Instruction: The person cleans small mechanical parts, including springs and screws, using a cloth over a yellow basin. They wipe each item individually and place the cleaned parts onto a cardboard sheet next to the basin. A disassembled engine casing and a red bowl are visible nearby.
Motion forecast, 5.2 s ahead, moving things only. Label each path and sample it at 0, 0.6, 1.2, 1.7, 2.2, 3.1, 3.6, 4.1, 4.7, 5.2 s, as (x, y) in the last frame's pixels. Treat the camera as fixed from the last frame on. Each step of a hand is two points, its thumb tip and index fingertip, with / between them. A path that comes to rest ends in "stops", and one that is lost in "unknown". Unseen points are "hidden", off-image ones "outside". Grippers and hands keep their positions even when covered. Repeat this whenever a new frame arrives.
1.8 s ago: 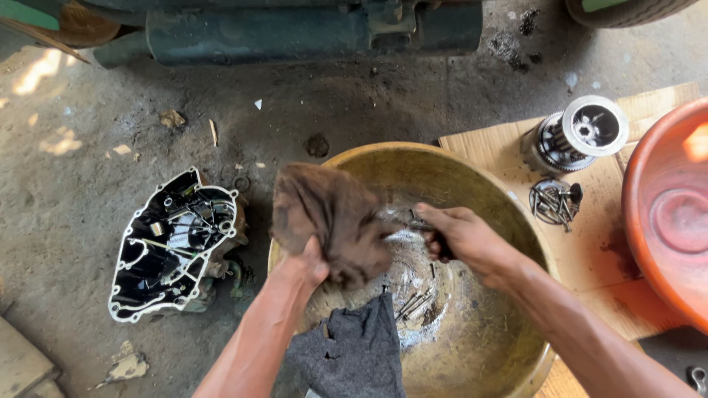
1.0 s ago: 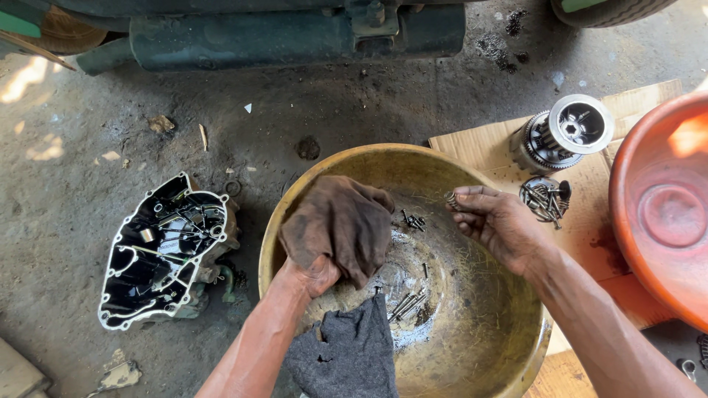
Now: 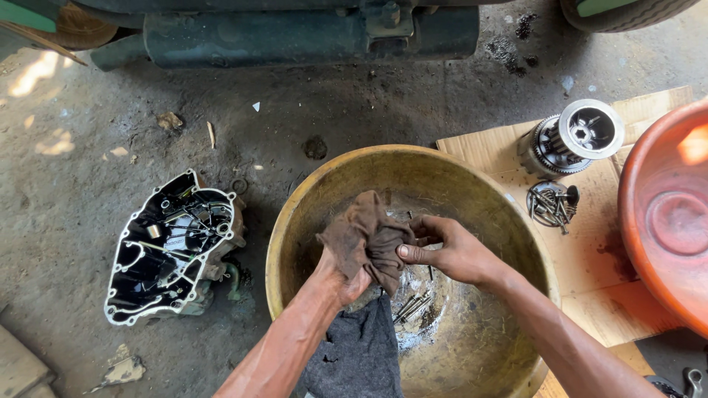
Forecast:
brown cloth rag: (367, 238) (356, 246) (370, 282) (403, 260) (408, 248) (388, 245) (404, 256) (401, 259) (408, 256) (404, 254)
small coil spring: hidden (390, 234) (382, 288) (378, 242) (374, 204) (377, 200) (379, 198) (378, 198) (386, 206) (388, 208)
left hand: (363, 215)/(384, 220) (365, 219)/(384, 225) (414, 256)/(414, 265) (400, 212)/(400, 211) (366, 203)/(379, 203) (360, 186)/(367, 193) (372, 197)/(383, 195) (378, 204)/(382, 198) (379, 208)/(389, 204) (388, 215)/(392, 208)
right hand: (400, 253)/(404, 236) (387, 261)/(387, 226) (391, 300)/(379, 270) (409, 230)/(404, 204) (418, 209)/(413, 205) (377, 251)/(379, 214) (406, 211)/(407, 207) (399, 218)/(399, 205) (401, 216)/(401, 202) (405, 223)/(404, 211)

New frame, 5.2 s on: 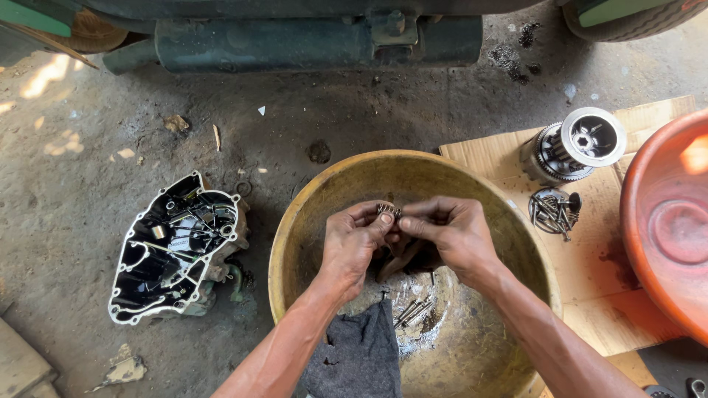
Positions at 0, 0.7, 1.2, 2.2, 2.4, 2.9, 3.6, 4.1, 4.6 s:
small coil spring: (389, 211) (390, 217) (383, 219) (388, 217) (386, 218) (393, 222) (396, 226) (398, 223) (405, 220)
left hand: (389, 218)/(394, 211) (392, 223)/(394, 214) (383, 224)/(389, 217) (389, 222)/(394, 214) (388, 223)/(395, 217) (395, 231)/(399, 218) (397, 239)/(401, 226) (399, 237)/(400, 220) (391, 225)/(393, 218)

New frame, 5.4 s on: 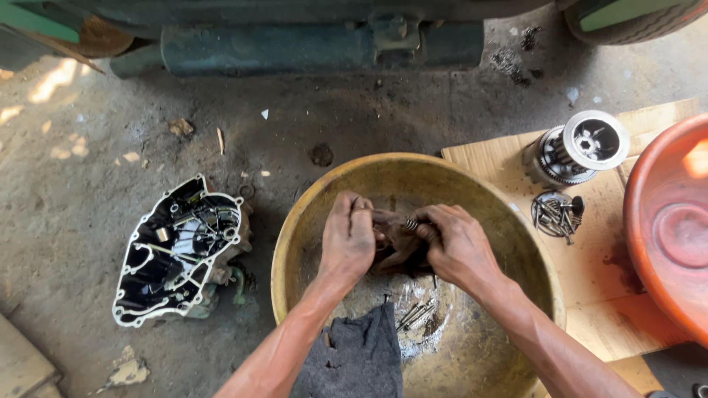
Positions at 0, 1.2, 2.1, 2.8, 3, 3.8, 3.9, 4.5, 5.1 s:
brown cloth rag: (396, 241) (421, 239) (383, 237) (387, 245) (381, 237) (388, 240) (373, 245) (397, 235) (403, 237)
small coil spring: (412, 224) (423, 219) hidden hidden hidden (584, 205) stops
left hand: (362, 206)/(369, 211) (424, 245)/(419, 240) (373, 197)/(376, 218) (384, 224)/(392, 228) (380, 245)/(369, 263) (360, 253)/(355, 235) (351, 253)/(352, 237) (399, 230)/(410, 227) (384, 223)/(391, 213)
right hand: (422, 226)/(416, 213) (421, 216)/(409, 223) (550, 179)/(543, 181) (582, 226)/(586, 205) (575, 199)/(576, 190) (441, 226)/(453, 234) (450, 221)/(456, 219) (410, 239)/(411, 218) (419, 222)/(419, 225)

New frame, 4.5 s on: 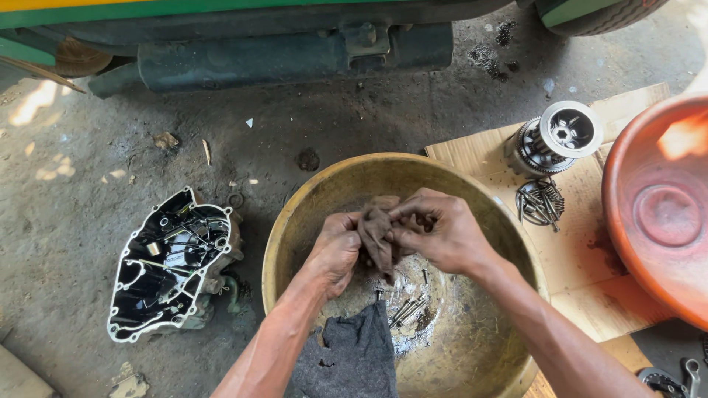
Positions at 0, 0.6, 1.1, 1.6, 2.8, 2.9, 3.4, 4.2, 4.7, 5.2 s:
brown cloth rag: (379, 234) (385, 236) (373, 236) (381, 247) (389, 243) (385, 241) (379, 245) (330, 231) (298, 220) (273, 205)
small coil spring: (418, 222) hidden hidden hidden (382, 223) (383, 224) (379, 226) hidden hidden hidden
left hand: (382, 230)/(391, 227) (367, 224)/(373, 214) (366, 226)/(378, 222) (373, 228)/(381, 227) (375, 229)/(382, 219) (378, 234)/(382, 221) (377, 235)/(385, 224) (378, 244)/(385, 205) (352, 215)/(356, 182) (248, 143)/(262, 135)
right hand: (392, 237)/(392, 218) (400, 221)/(401, 223) (386, 235)/(375, 218) (390, 228)/(387, 218) (392, 221)/(394, 204) (392, 226)/(394, 214) (384, 242)/(379, 229) (538, 218)/(537, 212) (534, 200)/(534, 192) (332, 259)/(346, 234)

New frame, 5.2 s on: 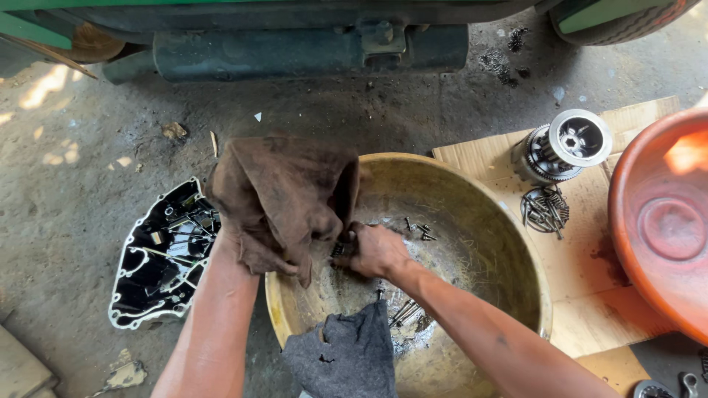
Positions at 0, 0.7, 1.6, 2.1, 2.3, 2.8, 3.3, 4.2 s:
brown cloth rag: (288, 201) (330, 234) (375, 251) (395, 239) (384, 243) stops
small coil spring: (338, 251) (420, 221) hidden hidden hidden hidden hidden hidden
left hand: (265, 138)/(279, 130) (332, 192)/(352, 198) (372, 219)/(383, 215) (378, 220)/(386, 214) (382, 225)/(387, 218) (365, 226)/(365, 212) (368, 219)/(374, 211) (365, 231)/(367, 219)
right hand: (341, 258)/(355, 232) (427, 232)/(433, 195) (400, 257)/(404, 187) (417, 209)/(411, 205) (384, 234)/(386, 212) (393, 219)/(389, 219) (391, 225)/(387, 211) (382, 231)/(379, 222)

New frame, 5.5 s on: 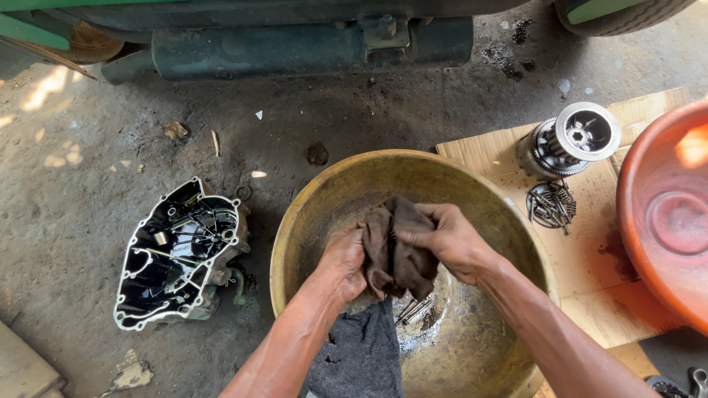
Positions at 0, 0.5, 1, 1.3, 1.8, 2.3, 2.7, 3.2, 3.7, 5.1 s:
brown cloth rag: (398, 249) (399, 247) (388, 246) (412, 254) (470, 207) (462, 246) (469, 254) (471, 265) (480, 270) (480, 270)
small coil spring: (393, 235) (393, 235) hidden hidden hidden hidden hidden (414, 221) stops
left hand: (381, 224)/(390, 221) (379, 226)/(388, 226) (361, 231)/(367, 231) (404, 232)/(394, 218) (402, 281)/(396, 261) (411, 238)/(408, 218) (405, 227)/(426, 209) (415, 227)/(418, 214) (406, 230)/(406, 215) (404, 224)/(407, 209)
right hand: (401, 236)/(398, 227) (399, 225)/(394, 218) (393, 245)/(396, 236) (413, 226)/(410, 218) (484, 189)/(477, 177) (469, 250)/(471, 240) (473, 274)/(484, 262) (434, 215)/(442, 210) (435, 200)/(430, 205) (421, 220)/(417, 213)

